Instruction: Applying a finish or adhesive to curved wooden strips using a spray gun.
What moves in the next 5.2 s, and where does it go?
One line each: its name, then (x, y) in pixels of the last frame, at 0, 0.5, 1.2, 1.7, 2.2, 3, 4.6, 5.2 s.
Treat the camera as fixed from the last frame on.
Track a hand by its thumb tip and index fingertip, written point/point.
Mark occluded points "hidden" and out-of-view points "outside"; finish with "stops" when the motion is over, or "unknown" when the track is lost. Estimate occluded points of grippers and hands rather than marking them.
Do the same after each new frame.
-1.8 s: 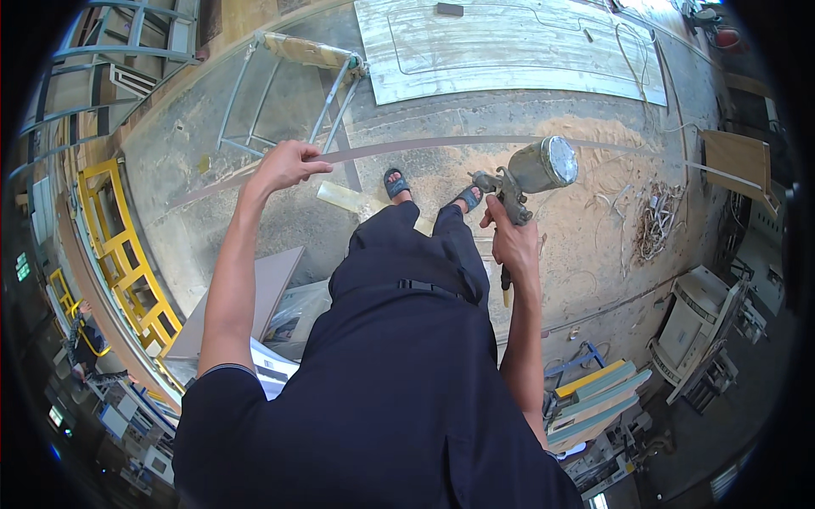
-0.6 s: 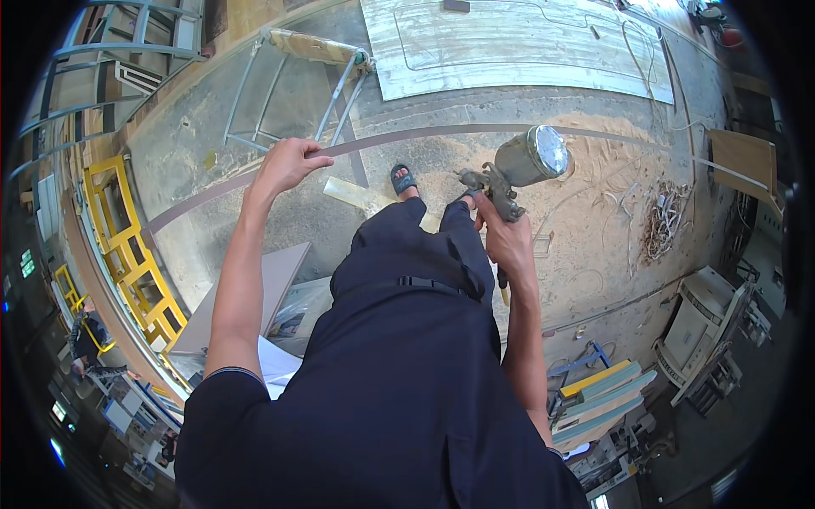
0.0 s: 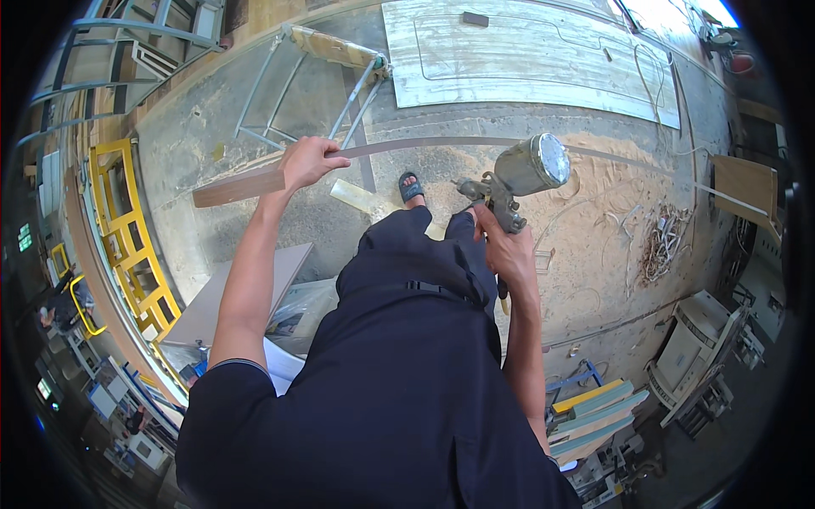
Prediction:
metal spray gun with cup: (513, 178) (500, 176) (544, 189) (536, 188) (480, 184) (441, 173) (437, 196) (437, 200)
long brown edge banding strip: (452, 140) (439, 140) (430, 168) (439, 168) (393, 140) (386, 122) stops
left hand: (347, 162)/(331, 163) (346, 162)/(332, 161) (327, 190)/(319, 188) (316, 190)/(304, 191) (289, 163)/(287, 163) (285, 149)/(284, 151) stops
right hand: (483, 203)/(484, 234) (470, 207)/(475, 236) (517, 207)/(513, 225) (506, 205)/(499, 223) (444, 196)/(437, 212) (403, 187)/(401, 212) (398, 211)/(397, 233) (400, 210)/(397, 241)

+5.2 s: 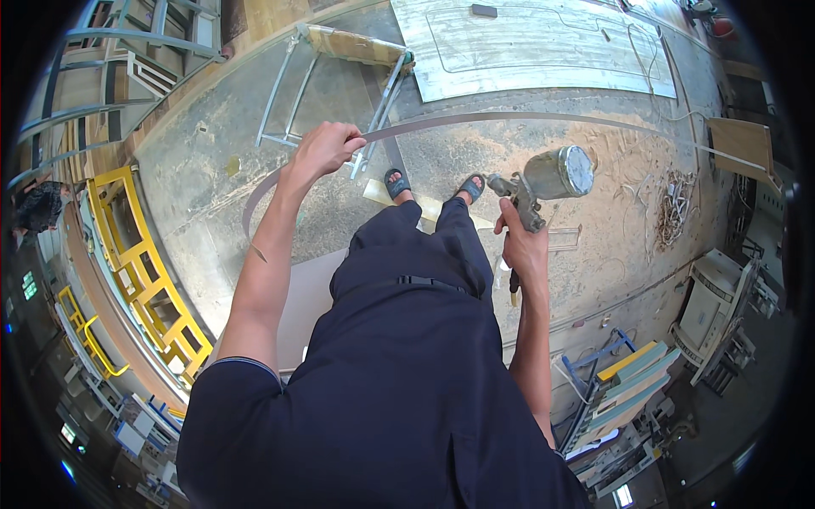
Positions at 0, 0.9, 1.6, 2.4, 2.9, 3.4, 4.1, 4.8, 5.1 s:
metal spray gun with cup: (539, 186) (548, 188) (539, 183) (541, 185) (532, 166) (479, 161) (564, 177) (552, 166) (505, 172)
long brown edge banding strip: (469, 117) (474, 114) (479, 119) (473, 145) (470, 137) (519, 181) (583, 219) (590, 214) (598, 200)
left hand: (361, 140)/(356, 144) (365, 139)/(358, 143) (377, 141)/(371, 143) (360, 170)/(352, 170) (355, 183)/(366, 177) (385, 227)/(391, 215) (358, 275)/(348, 268) (495, 245)/(478, 240) (444, 274)/(438, 285)
right hand: (505, 198)/(502, 229) (516, 198)/(509, 221) (503, 196)/(497, 211) (513, 197)/(507, 216) (485, 189)/(486, 180) (454, 203)/(461, 188) (531, 221)/(534, 213) (535, 218)/(537, 207) (511, 223)/(506, 215)

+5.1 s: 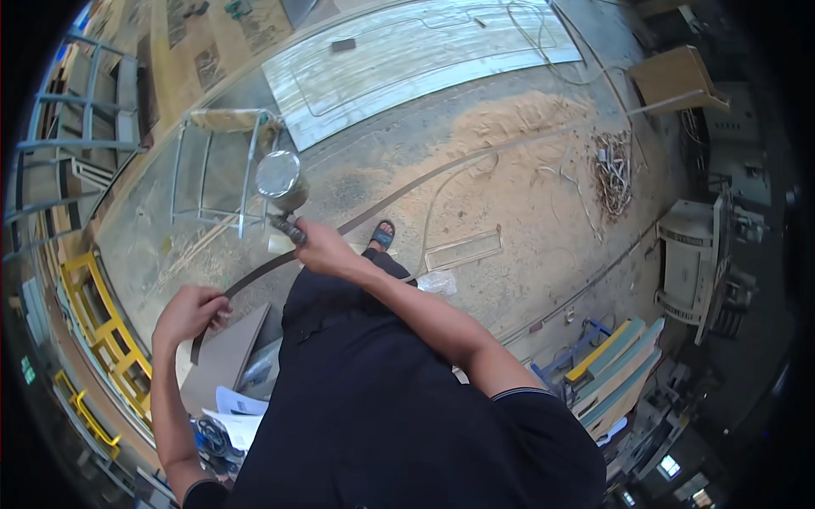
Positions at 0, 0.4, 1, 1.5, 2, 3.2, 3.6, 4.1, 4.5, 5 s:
metal spray gun with cup: (283, 197) (238, 221) (325, 154) (215, 204) (161, 216) (143, 231) (141, 235) (141, 237) (147, 236) (149, 234)
long brown edge banding strip: (407, 187) (408, 190) (285, 177) (175, 181) (154, 193) (141, 211) (141, 213) (143, 211) (148, 203) (151, 200)
left hand: (223, 300)/(226, 311) (196, 316)/(198, 327) (143, 282)/(150, 280) (124, 235)/(130, 240) (118, 240)/(123, 245) stops
right hand: (303, 244)/(301, 237) (273, 266)/(266, 258) (288, 199)/(297, 204) (199, 237)/(211, 239) (148, 249)/(159, 246) (133, 264)/(147, 263) (131, 265)/(146, 267) (130, 267)/(145, 268) (137, 270)/(149, 265) (138, 264)/(153, 264)

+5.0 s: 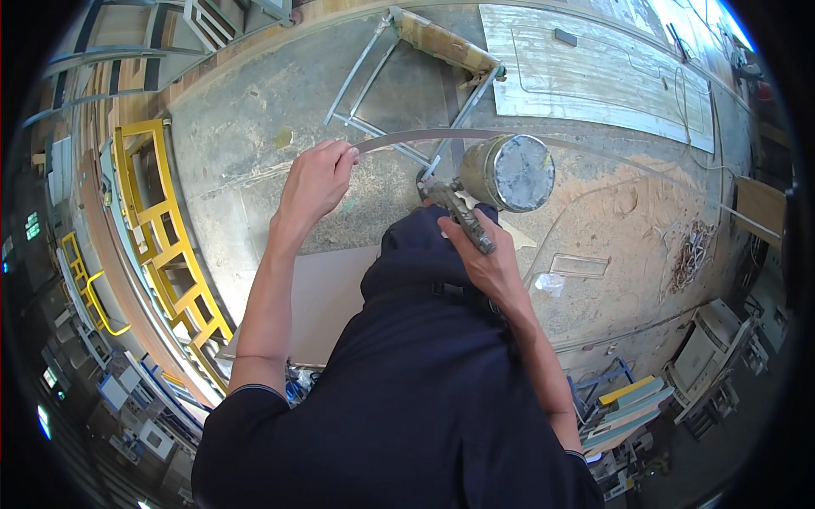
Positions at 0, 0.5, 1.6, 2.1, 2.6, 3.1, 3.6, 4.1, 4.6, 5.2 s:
metal spray gun with cup: (486, 187) (526, 197) (532, 195) (553, 201) (566, 203) (567, 207) (581, 217) (589, 222) (590, 226) (594, 226)
long brown edge banding strip: (478, 132) (493, 128) (493, 130) (497, 122) (497, 124) (503, 125) (503, 133) (511, 137) stops
left hand: (352, 150)/(350, 158) (351, 147)/(349, 156) (354, 145)/(351, 152) (349, 139)/(347, 147) (344, 136)/(343, 142) (349, 136)/(348, 142) (350, 137)/(347, 142) (354, 138)/(351, 144) (353, 140)/(348, 145) (351, 144)/(347, 151)
right hand: (449, 221)/(459, 224) (484, 224)/(490, 231) (487, 222)/(494, 234) (505, 222)/(507, 229) (522, 219)/(522, 238) (524, 223)/(523, 249) (537, 228)/(533, 251) (548, 232)/(543, 253) (551, 232)/(543, 254) (556, 232)/(549, 261)

